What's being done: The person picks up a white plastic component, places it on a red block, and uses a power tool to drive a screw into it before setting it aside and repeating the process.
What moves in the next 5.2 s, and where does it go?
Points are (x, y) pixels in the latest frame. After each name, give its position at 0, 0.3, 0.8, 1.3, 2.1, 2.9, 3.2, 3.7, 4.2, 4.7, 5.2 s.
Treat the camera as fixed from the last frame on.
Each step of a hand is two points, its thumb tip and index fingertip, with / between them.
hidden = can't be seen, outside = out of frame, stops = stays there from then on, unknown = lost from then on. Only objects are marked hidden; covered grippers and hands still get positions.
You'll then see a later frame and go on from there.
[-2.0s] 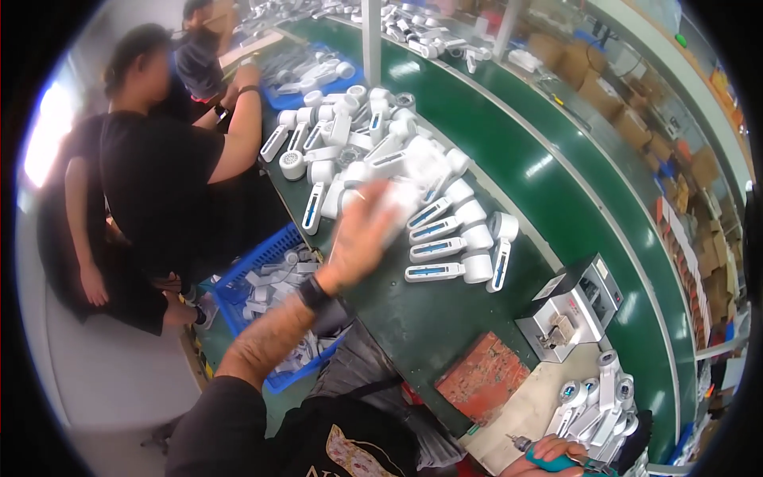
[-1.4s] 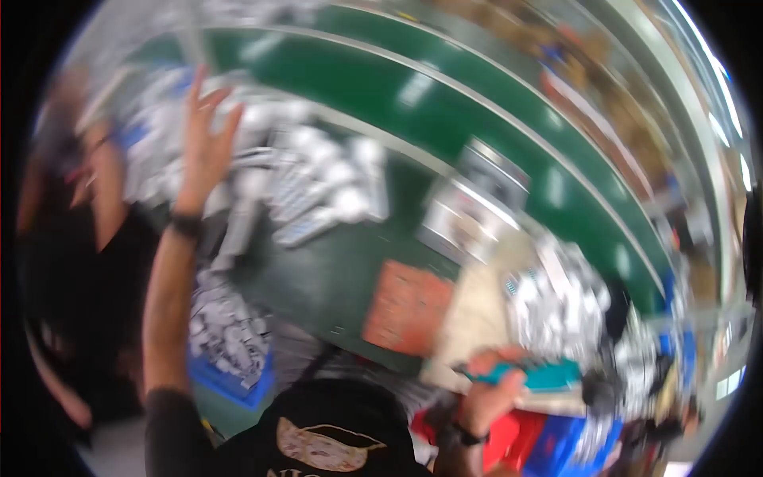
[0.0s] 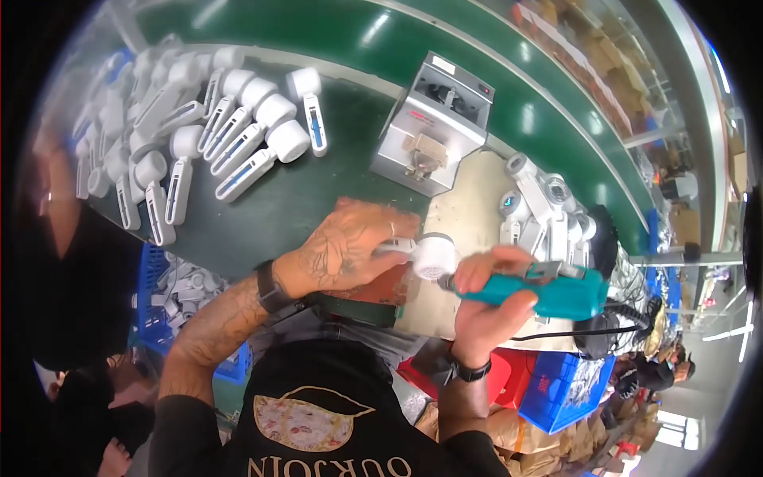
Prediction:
teal electric screwdriver: (536, 290) (521, 154) (500, 170) (499, 215) (489, 137) (502, 243) (495, 240) (536, 304) (496, 287) (481, 268) (480, 287)
white plastic handheld fan: (420, 252) (416, 247) (413, 244) (411, 247) (402, 242) (403, 241) (403, 240) (404, 281) (176, 187) (155, 174) (108, 122)
right hand: (536, 302)/(498, 246) (501, 140)/(476, 126) (468, 154)/(454, 153) (469, 205)/(453, 195) (465, 118)/(452, 119) (479, 235)/(460, 214) (464, 235)/(450, 223) (560, 312)/(525, 271) (511, 282)/(488, 261) (472, 272)/(469, 255) (463, 286)/(453, 256)

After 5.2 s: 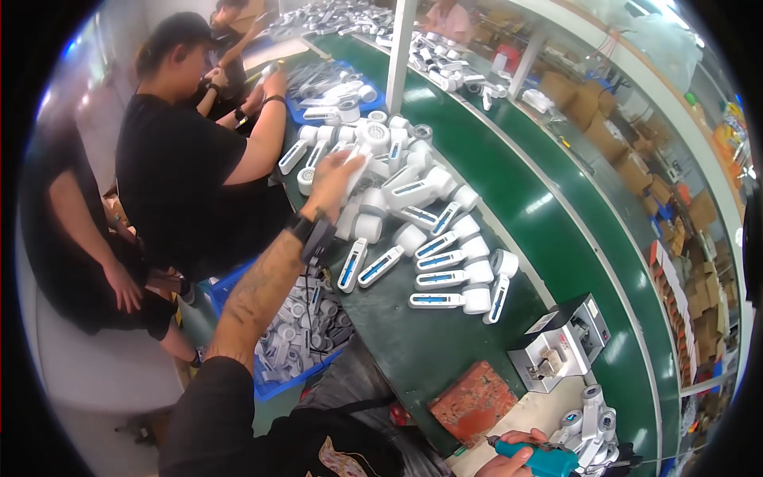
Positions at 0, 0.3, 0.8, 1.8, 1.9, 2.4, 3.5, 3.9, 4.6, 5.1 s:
teal electric screwdriver: (536, 457) (536, 471) outside outside outside (540, 476) (598, 369) (583, 412) (572, 414) (597, 368)
white plastic handheld fan: (364, 153) (387, 154) hidden hidden hidden hidden hidden hidden hidden hidden
white plastic handheld fan: (591, 409) (591, 409) (591, 409) (590, 402) (589, 405) (522, 426) (502, 407) (509, 413) (509, 411) (505, 406)
left hand: (360, 159)/(350, 153) (394, 173)/(384, 152) (563, 437)/(573, 420) (598, 390)/(590, 399) (597, 393)/(591, 403) (512, 428)/(521, 417) (494, 419)/(513, 401) stops
right hand: (531, 450)/(531, 433) (531, 462)/(537, 444) (507, 476)/(517, 458) outside/(518, 466) outside/(520, 467) (530, 467)/(536, 451) (590, 354)/(581, 349) (575, 398)/(565, 387) (561, 401)/(548, 397) (589, 353)/(581, 350)

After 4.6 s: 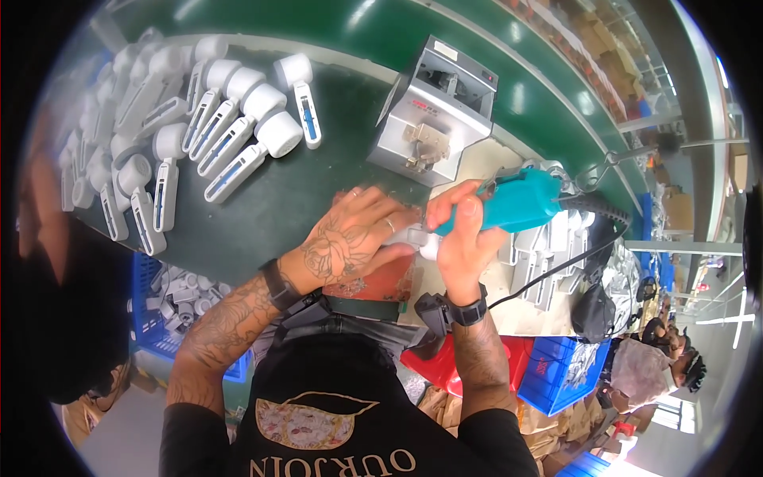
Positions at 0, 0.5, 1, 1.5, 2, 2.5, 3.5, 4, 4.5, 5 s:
teal electric screwdriver: (503, 205) (500, 126) (519, 235) (505, 236) (550, 317) (520, 325) (521, 355) (523, 338) (513, 328) (538, 308)
white plastic handheld fan: (415, 238) (403, 238) (417, 239) (413, 237) (349, 202) (226, 97) (188, 110) stops
white plastic handheld fan: (555, 208) (555, 208) (555, 208) (555, 208) (555, 208) (555, 208) (554, 185) (559, 189) (553, 186) (571, 191)
left hand: (405, 252)/(414, 219) (402, 248)/(417, 219) (396, 247)/(414, 218) (401, 244)/(421, 216) (328, 231)/(322, 203) (279, 138)/(272, 106) (566, 213)/(558, 181) (550, 196)/(545, 172) (555, 199)/(545, 190) (554, 208)/(560, 178)
right hand: (472, 197)/(453, 195) (472, 110)/(457, 111) (498, 224)/(474, 202) (473, 231)/(461, 221) (567, 329)/(527, 285) (495, 337)/(475, 294) (489, 355)/(489, 320) (489, 335)/(490, 311) (476, 329)/(484, 303) (523, 303)/(516, 276)

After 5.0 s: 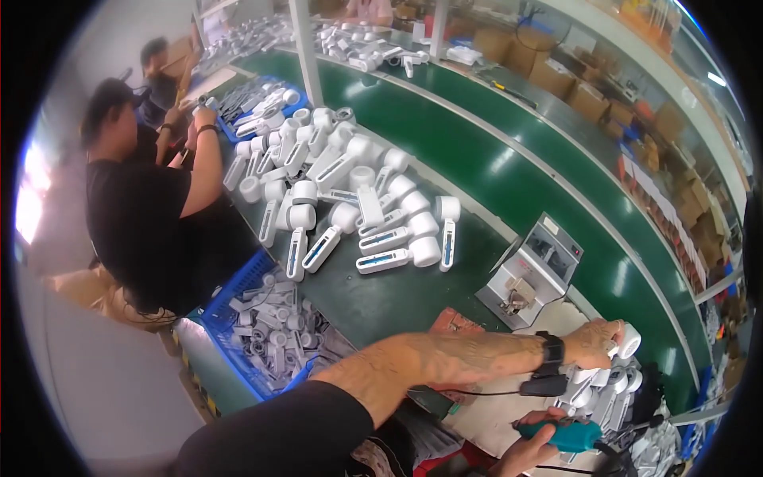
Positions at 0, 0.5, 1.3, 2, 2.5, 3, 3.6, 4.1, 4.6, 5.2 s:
teal electric screwdriver: (560, 434) (544, 418) (583, 289) (565, 337) (556, 334) (571, 282) (560, 353) (549, 361) (557, 436) (534, 428)
white plastic handheld fan: (620, 343) (506, 364) (494, 352) (489, 354) (486, 352) (483, 348) (486, 352) (483, 353) (453, 355) (396, 265)
left hand: (602, 359)/(614, 333) (478, 365)/(501, 358) (478, 360)/(493, 339) (477, 364)/(490, 342) (477, 364)/(484, 341) (474, 357)/(490, 338) (472, 356)/(491, 337) (473, 356)/(491, 340) (422, 359)/(435, 346) (369, 336)/(379, 331)
right hand: (549, 424)/(552, 406) (521, 405)/(530, 385) (567, 275)/(558, 269) (547, 325)/(538, 313) (533, 323)/(521, 328) (553, 268)/(546, 267) (544, 341)/(534, 329) (526, 351)/(520, 346) (567, 443)/(554, 406) (526, 439)/(519, 407)

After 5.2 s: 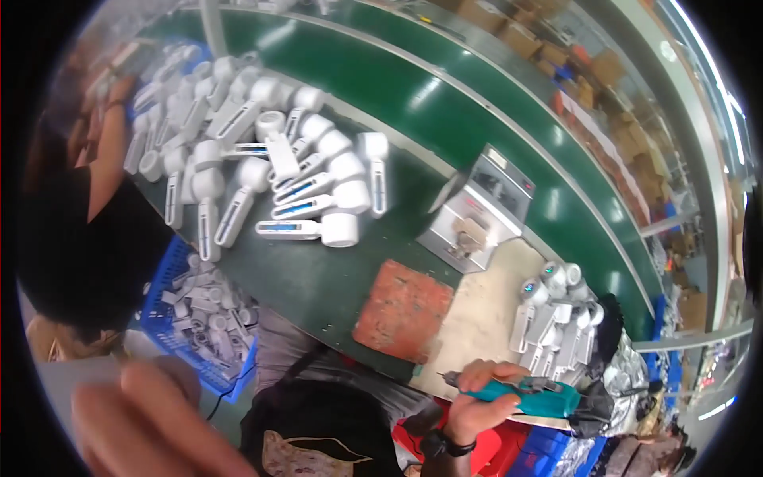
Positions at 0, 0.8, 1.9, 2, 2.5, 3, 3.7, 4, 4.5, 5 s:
teal electric screwdriver: (525, 395) (513, 425) (516, 405) (515, 407) (559, 419) (545, 410) (508, 349) (509, 355) (516, 375) (570, 363)
white plastic handheld fan: (527, 312) (527, 312) (527, 312) (527, 312) (527, 312) (525, 307) (468, 323) (467, 321) (457, 332) (470, 327)
left hand: (342, 339)/(357, 336) outside outside (554, 409)/(545, 397) (532, 316)/(532, 306) (520, 322)/(533, 304) (449, 331)/(462, 314) (449, 325)/(464, 309) (438, 337)/(449, 319) (453, 331)/(461, 317)
right hand: (521, 409)/(504, 372) (501, 426)/(491, 393) (498, 397)/(497, 381) (499, 395)/(500, 387) (548, 420)/(536, 393) (526, 408)/(530, 388) (483, 346)/(486, 338) (487, 347)/(486, 344) (501, 370)/(496, 356) (574, 372)/(546, 325)

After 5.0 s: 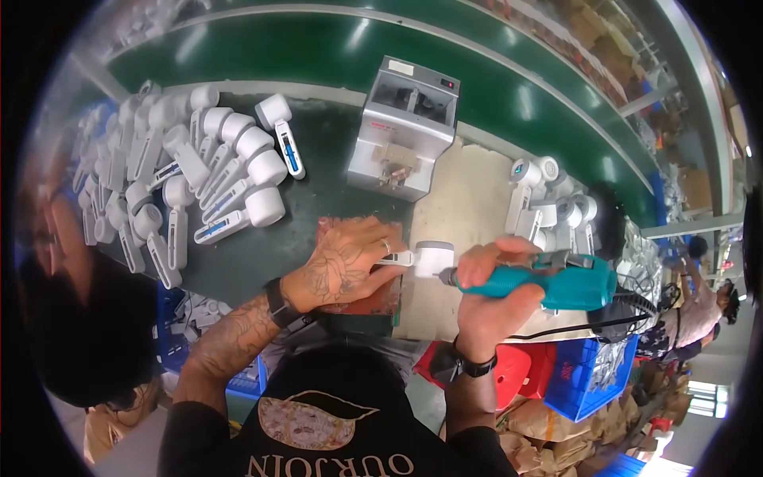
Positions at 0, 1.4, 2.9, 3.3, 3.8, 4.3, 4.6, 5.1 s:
teal electric screwdriver: (539, 283) (474, 215) (492, 240) (473, 243) (479, 252) (522, 294) (485, 284) (487, 281)
white plastic handheld fan: (417, 259) (394, 251) (396, 253) (391, 251) (393, 266) (364, 258) (286, 223) (170, 177)
left hand: (399, 269)/(402, 251) (394, 268)/(396, 235) (384, 260)/(399, 232) (383, 261)/(399, 232) (384, 277)/(402, 248) (344, 274)/(345, 245) (274, 252)/(260, 225) (183, 200)/(169, 185)
right hand: (544, 297)/(497, 237) (440, 215)/(433, 198) (459, 229)/(444, 210) (439, 241)/(430, 228) (455, 250)/(444, 240) (509, 287)/(494, 265) (454, 276)/(456, 256) (467, 279)/(465, 249)

